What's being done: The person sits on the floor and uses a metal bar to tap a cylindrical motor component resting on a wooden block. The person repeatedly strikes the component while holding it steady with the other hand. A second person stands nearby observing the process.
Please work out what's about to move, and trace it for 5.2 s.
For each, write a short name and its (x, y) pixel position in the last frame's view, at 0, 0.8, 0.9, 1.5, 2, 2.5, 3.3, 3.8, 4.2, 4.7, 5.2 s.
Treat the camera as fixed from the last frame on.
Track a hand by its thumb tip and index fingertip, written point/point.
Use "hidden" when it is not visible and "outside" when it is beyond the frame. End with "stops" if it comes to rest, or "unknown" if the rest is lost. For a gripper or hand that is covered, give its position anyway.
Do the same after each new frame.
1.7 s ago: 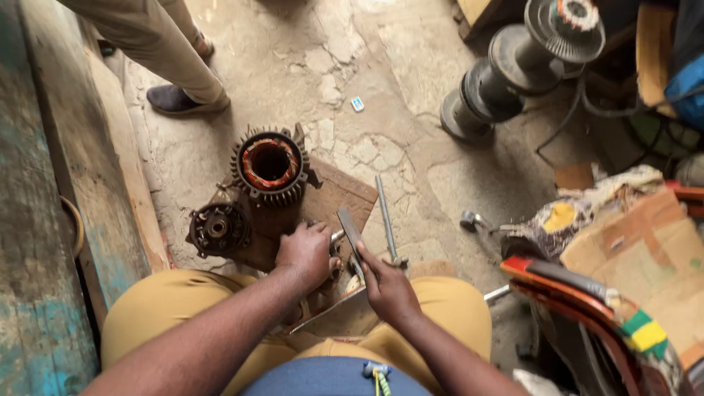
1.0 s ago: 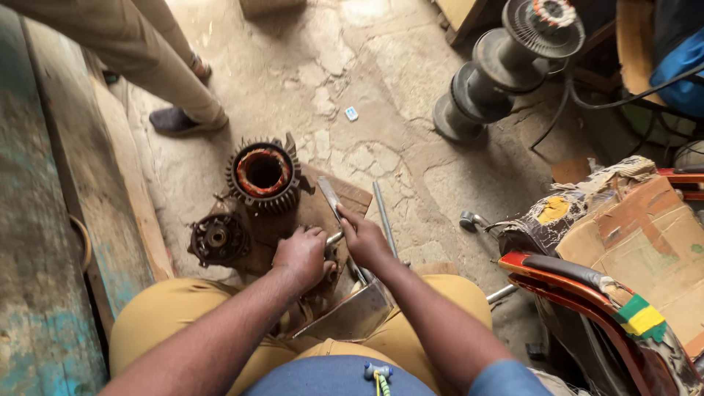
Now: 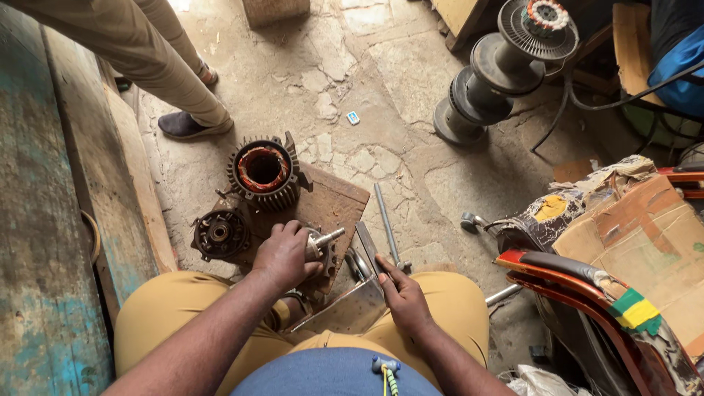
flat metal file: (370, 249) (355, 245) (351, 247) (343, 228) (338, 218) (364, 235) (338, 216) (343, 225) (341, 205) (364, 235) (341, 226)
right hand: (380, 276)/(378, 256) (370, 279)/(365, 258) (366, 277)/(362, 255) (355, 251)/(349, 229) (348, 242)/(344, 222) (377, 263)/(373, 243) (351, 243)/(346, 223) (351, 250)/(345, 228) (349, 220)/(345, 203) (378, 263)/(373, 245) (353, 250)/(348, 230)

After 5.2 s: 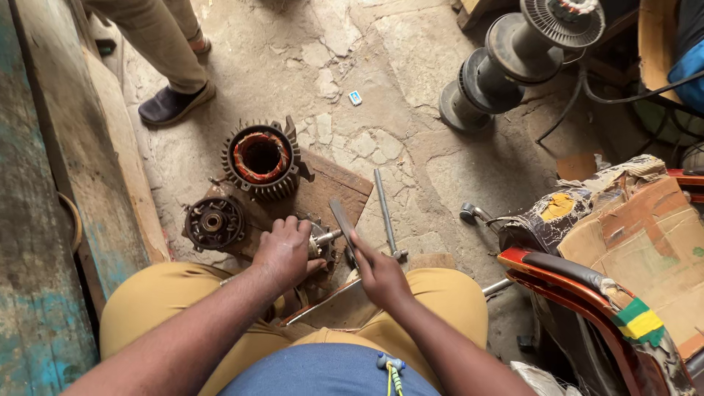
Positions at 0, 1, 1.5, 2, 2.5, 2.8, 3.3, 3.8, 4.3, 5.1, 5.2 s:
flat metal file: (343, 224) (337, 198) (372, 239) (347, 217) (332, 200) (338, 213) (329, 198) (330, 198) (347, 238) (376, 246) (372, 245)
right hand: (355, 251)/(350, 228) (349, 226)/(347, 208) (383, 268)/(380, 247) (359, 249)/(354, 227) (347, 238)/(344, 216) (348, 238)/(344, 214) (342, 236)/(339, 213) (342, 232)/(338, 211) (357, 255)/(354, 237) (378, 266)/(379, 250) (377, 271)/(377, 254)

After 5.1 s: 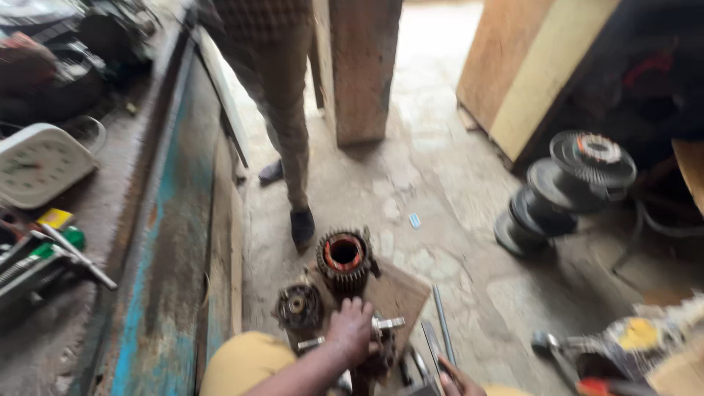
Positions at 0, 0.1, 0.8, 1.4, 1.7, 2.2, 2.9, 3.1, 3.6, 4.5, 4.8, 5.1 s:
flat metal file: (433, 346) (429, 344) (400, 317) (394, 299) (406, 334) (405, 335) (397, 303) (394, 308) (391, 299) (410, 328) (414, 332) (412, 325)
cylindrical motor rotor with shaft: (357, 331) (357, 332) (359, 340) (360, 342) (359, 346) (358, 345) (358, 343) (357, 346) (357, 343) (362, 342) (362, 329) (359, 328)
left hand: (377, 352)/(366, 310) (380, 352)/(366, 309) (384, 352)/(376, 333) (384, 354)/(377, 335) (384, 355)/(380, 336) (380, 355)/(376, 339) (381, 355)/(373, 336) (382, 355)/(373, 334) (383, 355)/(374, 334) (384, 344)/(380, 325) (381, 347)/(370, 317) (379, 344)/(367, 312)
right hand: (437, 368)/(437, 351) (435, 372)/(435, 354) (413, 345)/(410, 327) (404, 331)/(402, 314) (408, 340)/(406, 321) (404, 341)/(402, 320) (407, 335)/(404, 318) (402, 328)/(400, 309) (403, 326)/(400, 310) (408, 341)/(406, 322) (417, 350)/(415, 332) (422, 355)/(420, 337)

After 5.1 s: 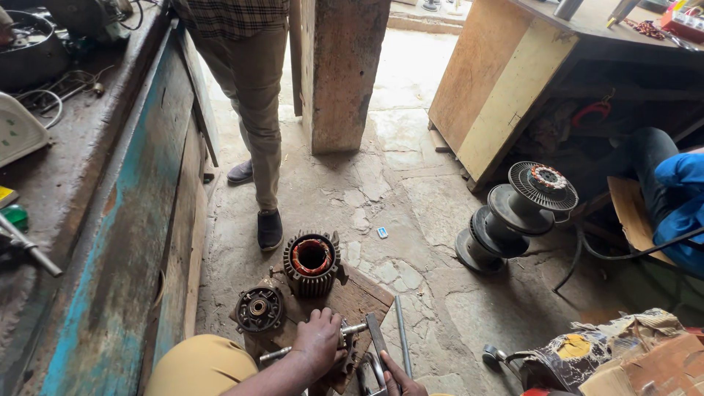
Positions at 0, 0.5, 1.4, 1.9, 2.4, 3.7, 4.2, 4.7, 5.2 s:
flat metal file: (377, 339) (373, 345) (373, 345) (365, 321) (371, 316) (388, 347) (383, 339) (402, 353) (406, 373)
left hand: (342, 357)/(333, 324) (345, 356)/(331, 322) (352, 361)/(338, 330) (350, 365)/(345, 335) (351, 364)/(348, 336) (353, 354)/(348, 327) (351, 350)/(346, 326) (352, 351)/(346, 325) (351, 362)/(340, 318)
right hand: (385, 370)/(385, 352) (382, 375)/(381, 355) (381, 378)/(382, 359) (370, 345)/(369, 324) (373, 342)/(373, 322) (384, 357)/(391, 336) (391, 377)/(398, 348) (398, 386)/(409, 358) (402, 395)/(404, 376)

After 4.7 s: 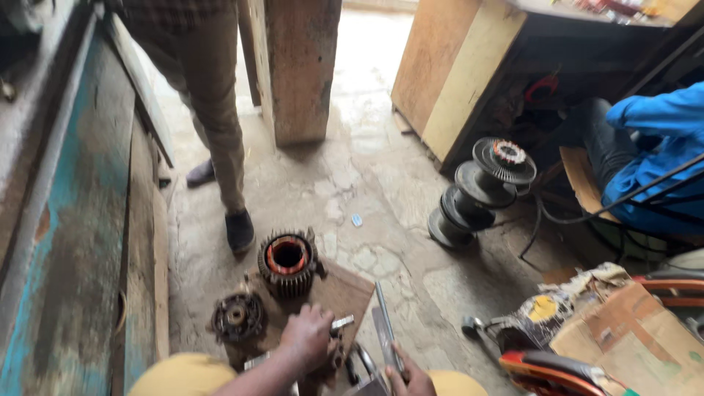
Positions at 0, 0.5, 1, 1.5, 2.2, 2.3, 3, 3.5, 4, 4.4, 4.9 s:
flat metal file: (386, 339) (391, 357) (379, 348) (368, 343) (343, 301) (351, 322) (350, 312) (363, 323) (363, 331) (374, 330) (348, 296)
left hand: (335, 346)/(327, 321) (335, 357)/(320, 315) (323, 360)/(313, 318) (325, 360)/(313, 319) (335, 359)/(314, 321) stops
right hand: (384, 372)/(393, 343) (389, 380)/(390, 360) (382, 391)/(390, 353) (376, 380)/(379, 345) (355, 343)/(350, 314) (361, 358)/(356, 326) (362, 351)/(358, 320) (373, 357)/(369, 327) (372, 358)/(369, 335) (384, 356)/(379, 336) (362, 329)/(358, 308)

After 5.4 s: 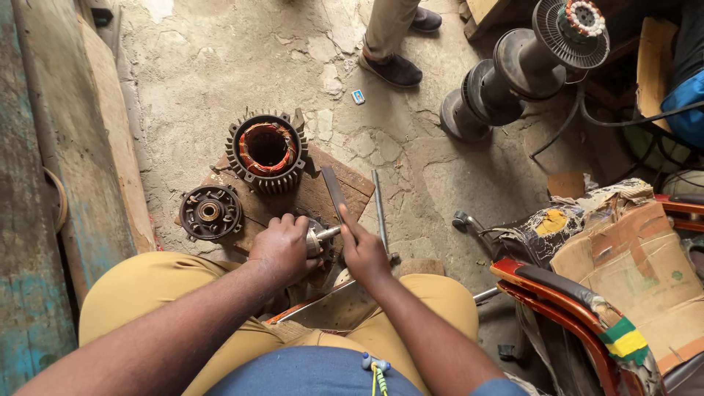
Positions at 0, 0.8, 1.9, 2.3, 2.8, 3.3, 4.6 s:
flat metal file: (334, 194) (350, 230) (374, 247) (373, 245) (370, 248) (353, 246) (335, 197)
right hand: (344, 235)/(344, 213) (356, 262)/(355, 238) (378, 276)/(378, 255) (377, 275)/(377, 255) (376, 280)/(375, 258) (368, 284)/(364, 260) (343, 233)/(343, 209)

